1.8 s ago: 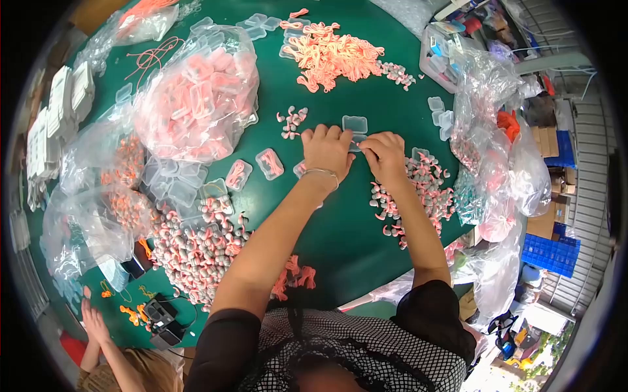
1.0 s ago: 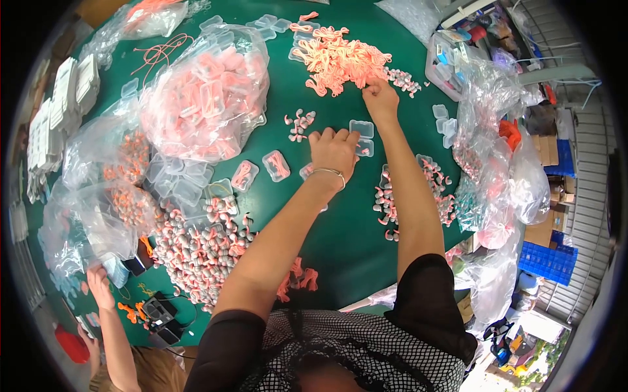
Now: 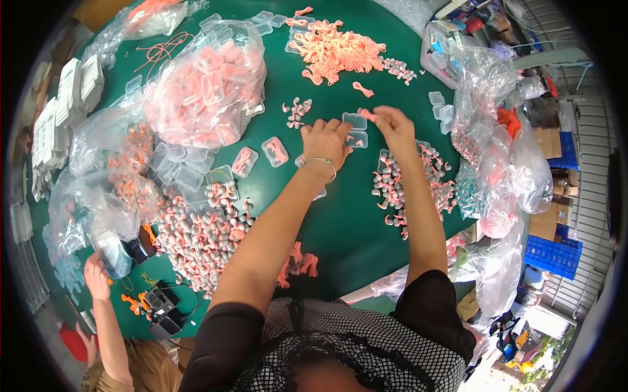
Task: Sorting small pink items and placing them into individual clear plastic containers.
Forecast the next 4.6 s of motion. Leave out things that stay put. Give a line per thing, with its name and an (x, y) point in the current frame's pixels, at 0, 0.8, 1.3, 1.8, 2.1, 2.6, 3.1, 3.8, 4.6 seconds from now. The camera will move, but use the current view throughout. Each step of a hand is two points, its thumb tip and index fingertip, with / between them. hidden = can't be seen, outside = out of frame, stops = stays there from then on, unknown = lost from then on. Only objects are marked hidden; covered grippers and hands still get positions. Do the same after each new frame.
large clear bag of filled pink cases: (206, 90) (206, 90) (206, 90) (206, 90) (206, 90) (206, 90) (206, 90) (206, 90) (219, 78)
clear hinged plastic case: (355, 130) (355, 131) (359, 135) (361, 137) (348, 144) (326, 152) (321, 189) (241, 52) hidden
small clear case with pink contents: (244, 162) (244, 162) (244, 162) (244, 162) (244, 162) (244, 162) (234, 165) (197, 67) hidden
small clear case with pink contents: (275, 151) (275, 151) (275, 151) (275, 151) (274, 153) (273, 155) (271, 158) (205, 63) hidden
small clear case with pink contents: (319, 193) (319, 193) (319, 193) (319, 193) (319, 193) (319, 193) (311, 192) (226, 55) hidden
bundled pink cord: (367, 115) (356, 136) hidden hidden hidden hidden hidden hidden hidden
left hand: (347, 150)/(349, 128) (347, 151)/(347, 130) (351, 139)/(350, 127) (351, 137)/(349, 131) (302, 141)/(300, 119) (303, 169)/(314, 143) (265, 163)/(266, 147) (220, 72)/(201, 49) (170, 80)/(165, 77)
right hand: (377, 118)/(377, 112) (363, 125)/(360, 113) (362, 143)/(360, 129) (357, 142)/(357, 134) (358, 151)/(354, 135) (331, 159)/(322, 138) (321, 198)/(313, 178) (223, 70)/(232, 38) (259, 26)/(255, 25)

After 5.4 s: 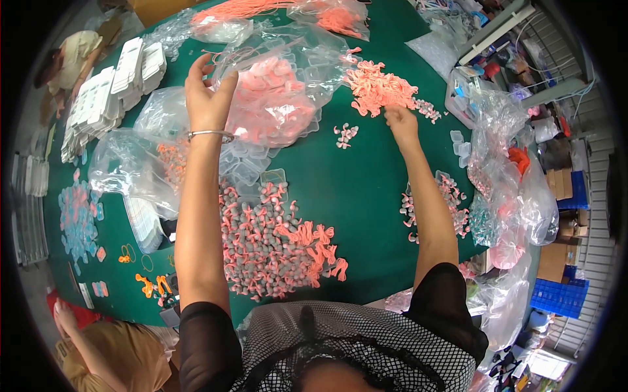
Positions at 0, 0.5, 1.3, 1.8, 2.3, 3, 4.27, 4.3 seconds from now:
large clear bag of filled pink cases: (272, 93) (273, 93) (265, 101) (185, 90) (165, 102) (196, 100) (235, 93) (236, 91)
bunch of empty clear cases: hidden hidden hidden (274, 62) (274, 62) (275, 70) (301, 107) (301, 109)
pile of empty clear cases: (245, 162) (245, 162) (245, 162) (245, 162) (250, 155) (252, 137) (284, 156) (285, 156)
left hand: (235, 73)/(210, 58) (339, 158)/(346, 140) (271, 95)/(239, 53) (129, 64)/(121, 59) (109, 81)/(103, 79) (159, 79)/(148, 74) (213, 72)/(198, 65) (216, 76)/(201, 67)
right hand: (383, 111)/(384, 108) (354, 99)/(351, 92) (270, 84)/(258, 75) (248, 101)/(230, 86) (272, 152)/(262, 126) (265, 73)/(273, 57) (308, 117)/(301, 103) (309, 118)/(302, 105)

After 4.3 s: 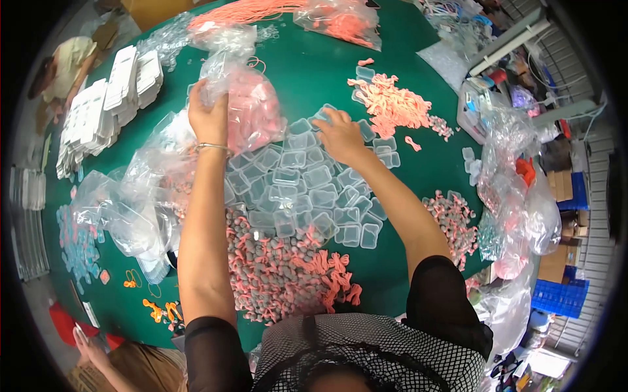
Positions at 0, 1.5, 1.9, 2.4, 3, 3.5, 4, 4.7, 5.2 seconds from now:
clear hinged plastic case: (387, 153) (396, 173) stops
bunch of empty clear cases: (316, 125) (326, 136) (326, 136) (326, 136) (326, 136) (326, 136) hidden hidden hidden
left hand: (224, 89)/(206, 78) (330, 185)/(328, 172) (368, 183)/(372, 180) (377, 187)/(375, 188) (378, 195)/(379, 195) (381, 190)/(381, 188) (392, 181)/(390, 177) (393, 181)/(393, 177) (391, 187)/(389, 181)
right hand: (324, 135)/(317, 121) (414, 183)/(414, 176) (395, 202)/(397, 194) (397, 199)/(397, 196) (396, 201)/(400, 198) (391, 200)/(397, 198) (405, 186)/(409, 184) (417, 168)/(418, 164) (404, 187)/(403, 185)

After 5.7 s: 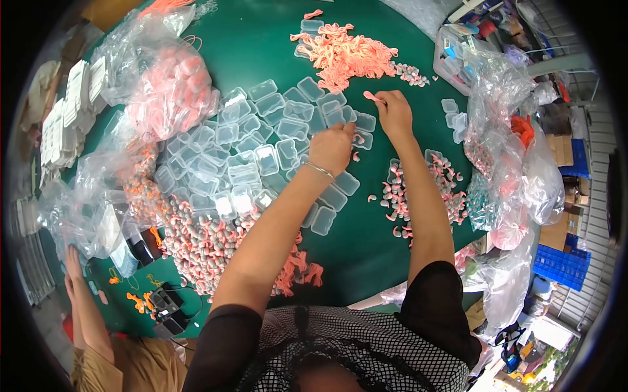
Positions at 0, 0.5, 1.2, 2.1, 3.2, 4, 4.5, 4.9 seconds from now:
bundled pink cord: (374, 97) (359, 134) (363, 137) hidden hidden hidden hidden hidden
clear hinged plastic case: (363, 131) (362, 129) (362, 136) (363, 139) (357, 156) (309, 128) (105, 67) hidden
clear hinged plastic case: hidden hidden hidden hidden hidden (332, 109) (375, 113) (378, 109)
left hand: (346, 144)/(350, 130) (347, 144)/(348, 126) (347, 143)/(351, 121) (362, 147)/(355, 130) (352, 165)/(349, 149) (309, 133)/(306, 126) (109, 64)/(101, 63) (151, 75)/(149, 73)
right hand: (379, 101)/(379, 94) (366, 135)/(367, 130) (367, 146)/(366, 130) (371, 147)/(367, 131) (361, 166)/(361, 150) (338, 119)/(341, 106) (384, 123)/(386, 114) (388, 123)/(389, 112)

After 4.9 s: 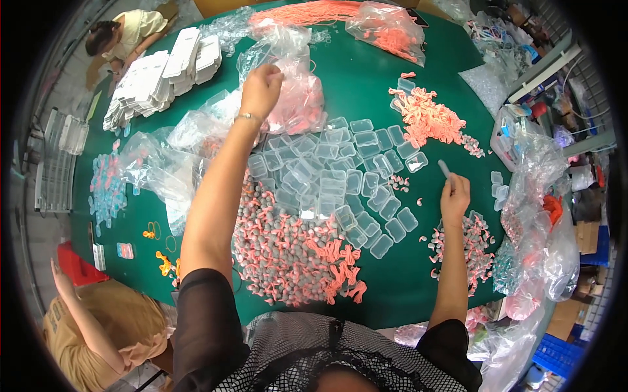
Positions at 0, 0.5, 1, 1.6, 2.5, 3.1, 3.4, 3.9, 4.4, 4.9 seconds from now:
clear hinged plastic case: (444, 170) (439, 178) (439, 178) (437, 174) (438, 175) (438, 175) (438, 175) (436, 176) (433, 178) (431, 179)
pink and grey earplug: hidden hidden hidden hidden hidden (468, 157) (447, 184) (429, 189) stops
pink and grey earplug: hidden hidden hidden hidden hidden (426, 171) (429, 183) (427, 185) stops
left hand: (280, 76)/(277, 73) (295, 103)/(294, 98) (277, 100)/(283, 87) (391, 168)/(398, 162) (404, 160)/(408, 153) (422, 171)/(425, 169) (427, 182)/(428, 182) (421, 190)/(423, 181) (419, 193)/(424, 176) (416, 194)/(422, 177)
right hand: (449, 183)/(451, 174) (299, 81)/(306, 71) (340, 103)/(337, 103) (432, 188)/(435, 181) (450, 165)/(450, 160) (468, 157)/(470, 154) (448, 187)/(449, 182) (437, 180)/(439, 176) (428, 152)/(428, 148) (432, 153)/(433, 152)

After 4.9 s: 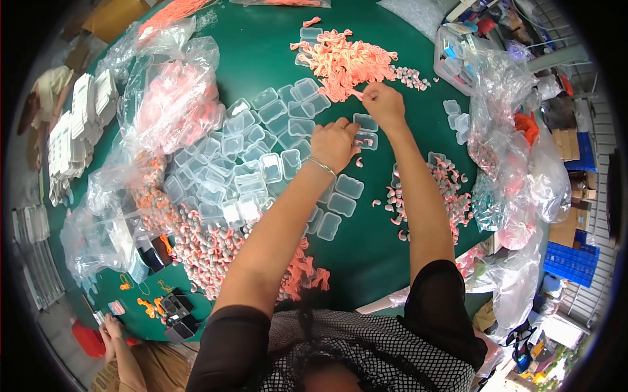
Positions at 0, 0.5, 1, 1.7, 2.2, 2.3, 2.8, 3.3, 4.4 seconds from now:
clear hinged plastic case: (365, 131) (365, 132) (364, 132) (365, 134) (303, 87) (211, 51) hidden hidden hidden
clear hinged plastic case: hidden hidden hidden hidden hidden (309, 130) (308, 128) (365, 128) (363, 129)
bundled pink cord: (357, 94) (365, 133) (363, 136) hidden hidden hidden hidden hidden hidden
left hand: (356, 150)/(357, 130) (354, 149)/(353, 127) (355, 149)/(354, 127) (361, 137)/(355, 129) (309, 92)/(298, 83) (214, 68)/(201, 65) (182, 96)/(179, 86) (315, 137)/(318, 133) (346, 135)/(348, 134)
right hand: (364, 97)/(365, 95) (380, 134)/(381, 130) (374, 129)/(373, 123) (368, 139)/(367, 127) (369, 122)/(367, 108) (368, 124)/(367, 111) (328, 130)/(322, 121) (377, 147)/(377, 142) (381, 135)/(383, 128)

